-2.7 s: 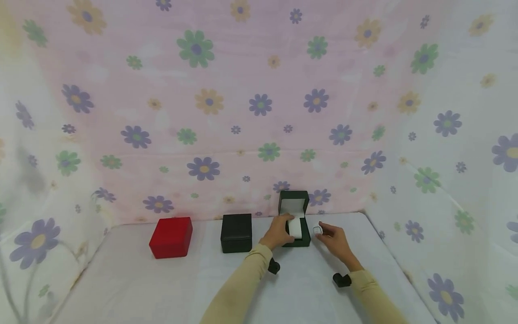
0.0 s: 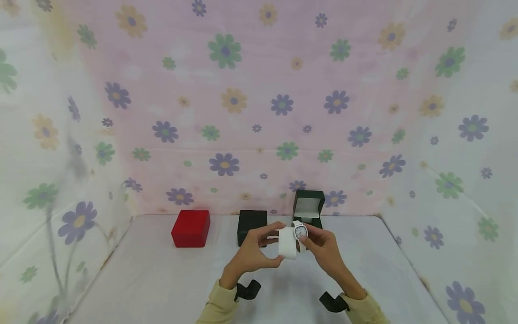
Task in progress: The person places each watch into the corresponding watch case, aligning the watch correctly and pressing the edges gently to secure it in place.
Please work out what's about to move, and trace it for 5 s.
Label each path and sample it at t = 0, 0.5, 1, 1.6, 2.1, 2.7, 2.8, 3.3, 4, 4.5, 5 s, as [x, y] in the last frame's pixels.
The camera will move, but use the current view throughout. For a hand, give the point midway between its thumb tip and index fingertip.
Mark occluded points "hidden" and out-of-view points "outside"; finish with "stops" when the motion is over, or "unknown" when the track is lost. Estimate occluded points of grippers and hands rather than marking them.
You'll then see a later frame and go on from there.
white wristwatch: [301, 233] [293, 240] [290, 238] [283, 240] [284, 258] [278, 272] [278, 272] [275, 276] [273, 279] [271, 263] [275, 271]
white watch cushion: [287, 242] [282, 242] [281, 240] [278, 243] [278, 261] [272, 276] [271, 276] [269, 281] [271, 285] [271, 268] [272, 276]
left hand: [280, 242] [274, 241] [273, 240] [270, 242] [269, 257] [263, 270] [261, 272] [259, 277] [261, 279] [262, 265] [266, 271]
right hand: [295, 231] [285, 240] [283, 245] [285, 253] [283, 260] [277, 272] [275, 273] [270, 278] [267, 278] [271, 266] [271, 273]

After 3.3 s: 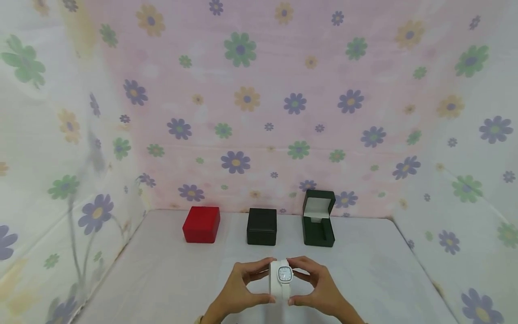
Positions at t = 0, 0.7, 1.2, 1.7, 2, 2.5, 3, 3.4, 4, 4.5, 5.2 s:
white wristwatch: [285, 274] [283, 277] [281, 261] [285, 269] [284, 277] [284, 287] [294, 280] [306, 267] [323, 234] [323, 225] [322, 222]
white watch cushion: [279, 279] [281, 283] [281, 266] [282, 274] [283, 282] [283, 293] [291, 285] [304, 271] [321, 238] [321, 228] [320, 225]
left hand: [270, 274] [272, 276] [272, 263] [276, 269] [275, 279] [276, 290] [285, 284] [296, 270] [312, 237] [313, 227] [312, 224]
right hand: [280, 276] [277, 276] [281, 264] [281, 271] [281, 278] [281, 288] [291, 282] [302, 268] [319, 239] [320, 228] [318, 225]

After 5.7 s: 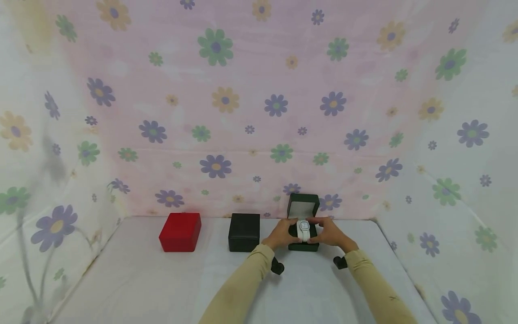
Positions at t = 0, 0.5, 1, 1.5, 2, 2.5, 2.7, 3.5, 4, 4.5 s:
left hand: [295, 229] [295, 230] [295, 230] [293, 227] [281, 204] [289, 193] [289, 193] [290, 195] [290, 199] unknown
right hand: [301, 231] [300, 231] [301, 231] [303, 229] [316, 210] [313, 194] [309, 193] [307, 197] [307, 200] unknown

